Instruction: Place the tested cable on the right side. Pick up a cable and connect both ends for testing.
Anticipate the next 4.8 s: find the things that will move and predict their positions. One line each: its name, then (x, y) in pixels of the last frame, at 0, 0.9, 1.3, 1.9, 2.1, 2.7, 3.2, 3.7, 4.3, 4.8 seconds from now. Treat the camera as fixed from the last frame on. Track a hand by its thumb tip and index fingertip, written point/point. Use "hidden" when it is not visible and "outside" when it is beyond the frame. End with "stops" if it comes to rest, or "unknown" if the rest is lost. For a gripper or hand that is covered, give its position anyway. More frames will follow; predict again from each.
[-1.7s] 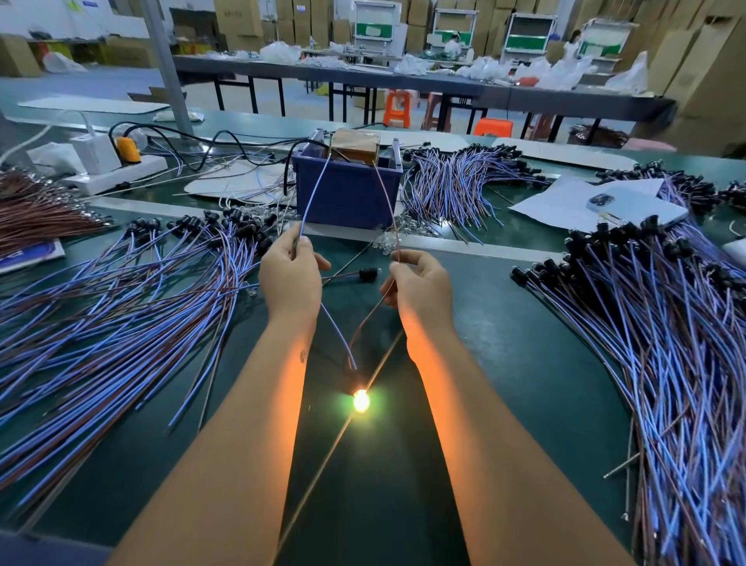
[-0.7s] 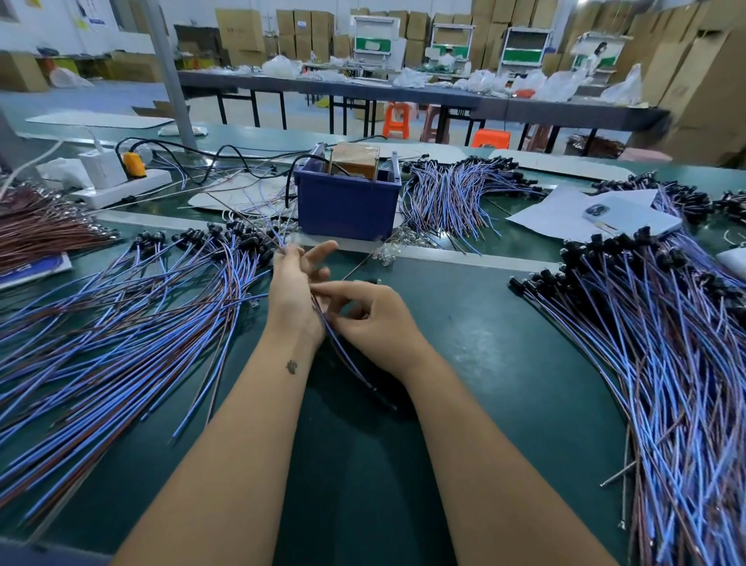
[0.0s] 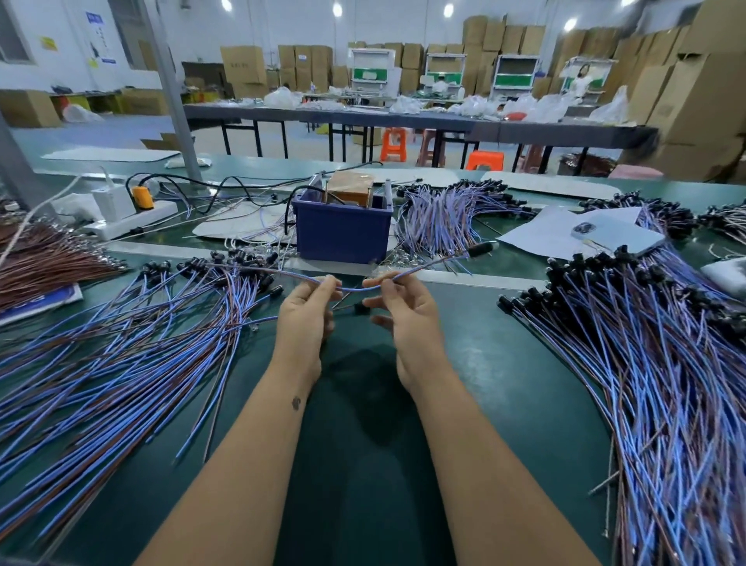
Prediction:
blue and brown cable with black bulb socket: (352, 288) (649, 380) hidden hidden hidden hidden hidden hidden hidden hidden
blue and brown cable with black bulb socket: (252, 322) (252, 322) (252, 322) (262, 336) (364, 247) (359, 281) (404, 286) (421, 285) (404, 284) (400, 281)
left hand: (328, 279)/(335, 288) (514, 361)/(536, 360) (307, 295)/(319, 283) (329, 283)/(350, 291) (345, 294)/(366, 307) (363, 289)/(371, 286) (399, 322)/(403, 308) (337, 270)/(354, 265) (320, 274)/(341, 272) (275, 282)/(295, 278)
right hand: (380, 283)/(375, 282) (629, 308)/(635, 288) (391, 308)/(385, 285) (373, 308)/(374, 310) (419, 289)/(414, 298) (361, 310)/(374, 332) (404, 290)/(398, 290) (421, 284)/(413, 283) (405, 284)/(397, 279) (402, 285)/(393, 279)

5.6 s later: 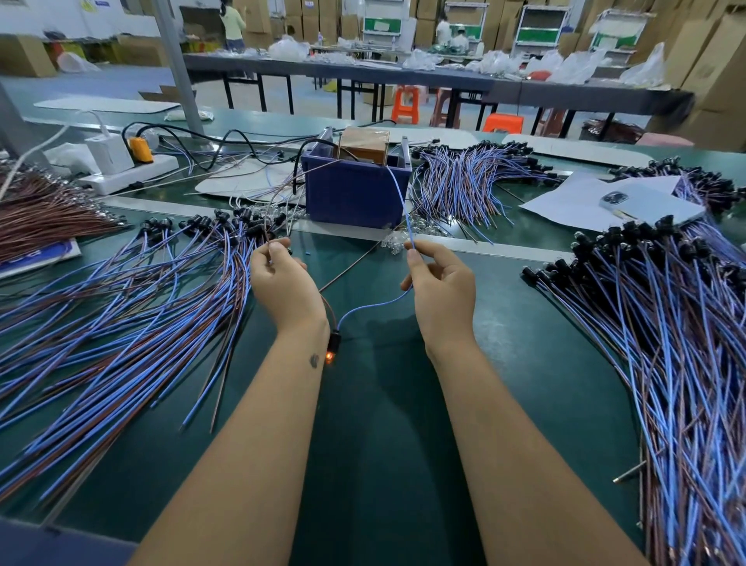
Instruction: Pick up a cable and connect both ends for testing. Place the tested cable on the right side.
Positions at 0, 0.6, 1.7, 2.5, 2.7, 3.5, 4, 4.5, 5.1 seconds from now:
blue and brown cable with black bulb socket: (411, 245) (410, 245) (410, 245) (377, 257) (372, 259) (389, 259) (700, 346) hidden hidden
left hand: (273, 250)/(292, 244) (272, 251)/(289, 246) (271, 251)/(289, 245) (375, 244)/(387, 275) (371, 248)/(375, 266) (346, 233)/(345, 240) (644, 413)/(726, 379) (389, 300)/(407, 262) (256, 265)/(233, 247)
right hand: (413, 249)/(403, 241) (411, 250)/(401, 242) (412, 249)/(402, 242) (387, 256)/(374, 244) (381, 267)/(366, 249) (433, 248)/(410, 261) (705, 223)/(698, 247) (433, 263)/(452, 227) (296, 295)/(310, 268)

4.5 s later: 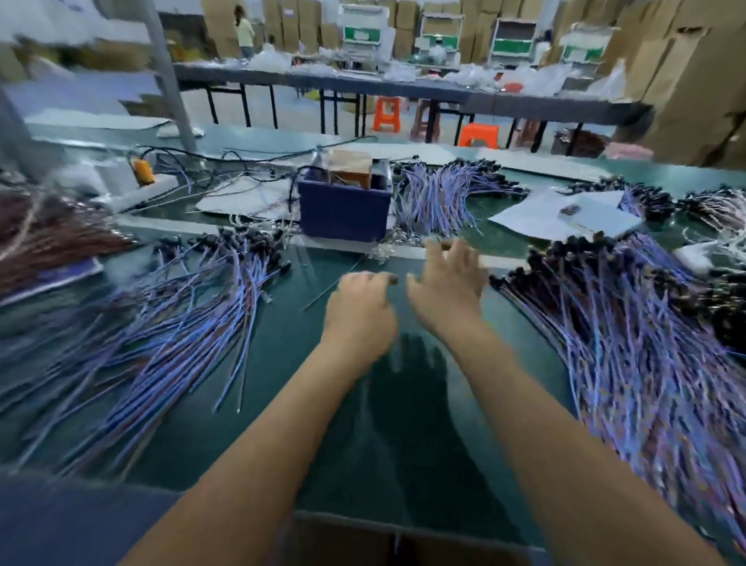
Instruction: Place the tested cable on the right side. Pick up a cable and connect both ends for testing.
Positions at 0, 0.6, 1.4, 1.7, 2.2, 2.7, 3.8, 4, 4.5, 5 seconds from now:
blue and brown cable with black bulb socket: hidden hidden (399, 281) (376, 281) (361, 277) (373, 282) (385, 272) (391, 272) (386, 273) (384, 271)
left hand: (377, 304)/(391, 273) (261, 277)/(239, 261) (383, 282)/(406, 283) (349, 310)/(386, 282) (359, 279)/(357, 247) (361, 274)/(376, 265) (315, 262)/(322, 256) (313, 264)/(319, 258) (318, 267)/(321, 254) (317, 263)/(316, 251)
right hand: (412, 274)/(427, 243) (298, 302)/(309, 279) (371, 285)/(362, 279) (401, 264)/(373, 269) (363, 292)/(360, 269) (371, 278)/(375, 264) (386, 264)/(379, 264) (393, 268)/(383, 267) (389, 270)/(380, 262) (387, 269)/(377, 261)

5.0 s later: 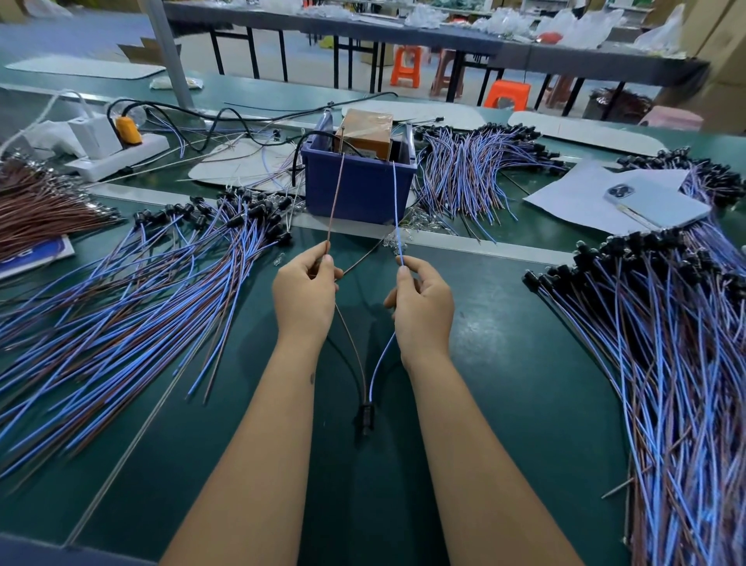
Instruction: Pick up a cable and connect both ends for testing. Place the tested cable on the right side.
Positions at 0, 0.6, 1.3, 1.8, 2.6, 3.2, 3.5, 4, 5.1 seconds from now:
blue and brown cable with black bulb socket: (402, 268) (401, 269) (388, 274) (363, 284) (405, 296) (669, 353) (655, 373) hidden hidden
left hand: (323, 255)/(322, 239) (320, 250)/(319, 232) (379, 268)/(388, 258) (354, 249)/(357, 252) (425, 296)/(417, 302) (649, 399)/(686, 380) (604, 395)/(654, 390) (367, 305)/(386, 314) (340, 244)/(352, 241)
right hand: (406, 267)/(395, 256) (405, 266)/(393, 256) (386, 271)/(388, 272) (369, 288)/(364, 260) (455, 261)/(441, 265) (656, 308)/(649, 313) (663, 311)/(682, 288) (390, 266)/(378, 249) (364, 274)/(352, 272)

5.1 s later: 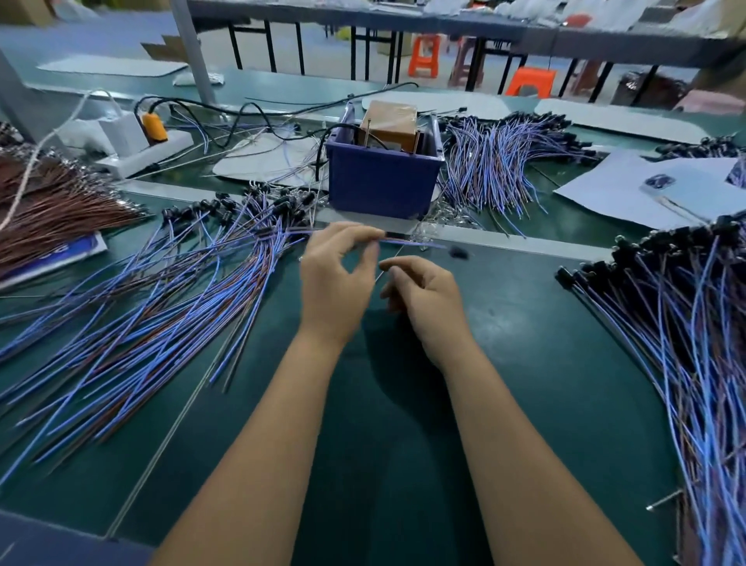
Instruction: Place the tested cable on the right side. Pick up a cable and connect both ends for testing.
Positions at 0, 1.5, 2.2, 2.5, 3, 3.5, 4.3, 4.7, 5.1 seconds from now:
blue and brown cable with black bulb socket: (338, 233) (361, 263) (352, 257) (353, 258) (354, 256) (355, 257) (377, 262) (432, 277) (566, 307)
left hand: (368, 239)/(380, 236) (358, 259)/(367, 249) (350, 251)/(356, 241) (351, 252)/(357, 242) (351, 252)/(356, 242) (352, 252)/(356, 241) (362, 243)/(363, 248) (425, 286)/(432, 285) (574, 334)/(582, 322)
right hand: (390, 271)/(378, 268) (423, 264)/(420, 259) (421, 259)/(416, 253) (420, 260)/(414, 254) (417, 262)/(414, 254) (417, 262)/(411, 254) (370, 298)/(369, 251) (464, 257)/(446, 263) (570, 242)/(545, 263)

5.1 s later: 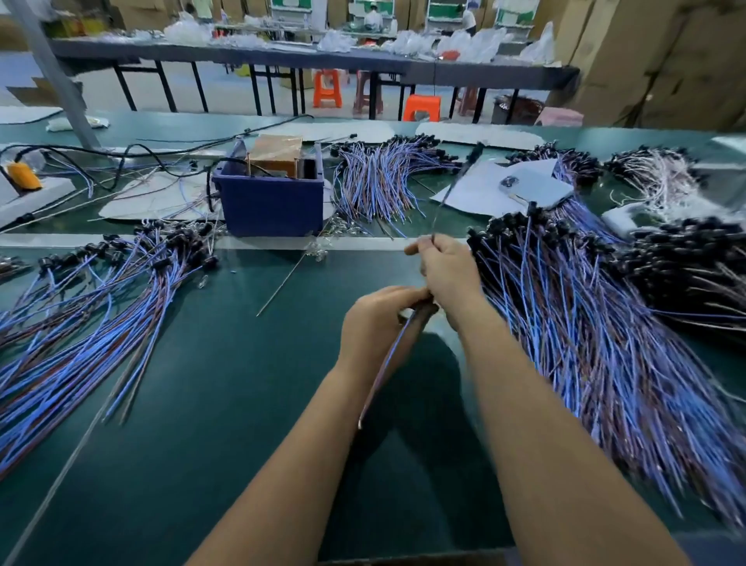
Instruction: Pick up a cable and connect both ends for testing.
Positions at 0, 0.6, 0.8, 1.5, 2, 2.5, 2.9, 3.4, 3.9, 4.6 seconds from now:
blue and brown cable with black bulb socket: (424, 286) (543, 328) hidden hidden hidden hidden hidden hidden hidden hidden
blue and brown cable with black bulb socket: hidden hidden hidden hidden (125, 330) (182, 285) (254, 299) (239, 305) (267, 267) (421, 234)
left hand: (430, 305)/(435, 295) (479, 346)/(503, 339) (411, 316)/(431, 311) (179, 289)/(171, 268) (166, 273)/(167, 277) (242, 263)/(250, 260) (277, 297)/(281, 289) (264, 297)/(273, 299) (204, 290)/(204, 269) (271, 287)/(256, 312)
right hand: (421, 235)/(405, 254) (541, 294)/(555, 270) (454, 268)/(469, 235) (276, 294)/(268, 292) (281, 289)/(269, 291) (289, 280)/(270, 283) (321, 264)/(307, 265) (307, 297)/(299, 278) (376, 252)/(363, 256) (425, 257)/(417, 252)

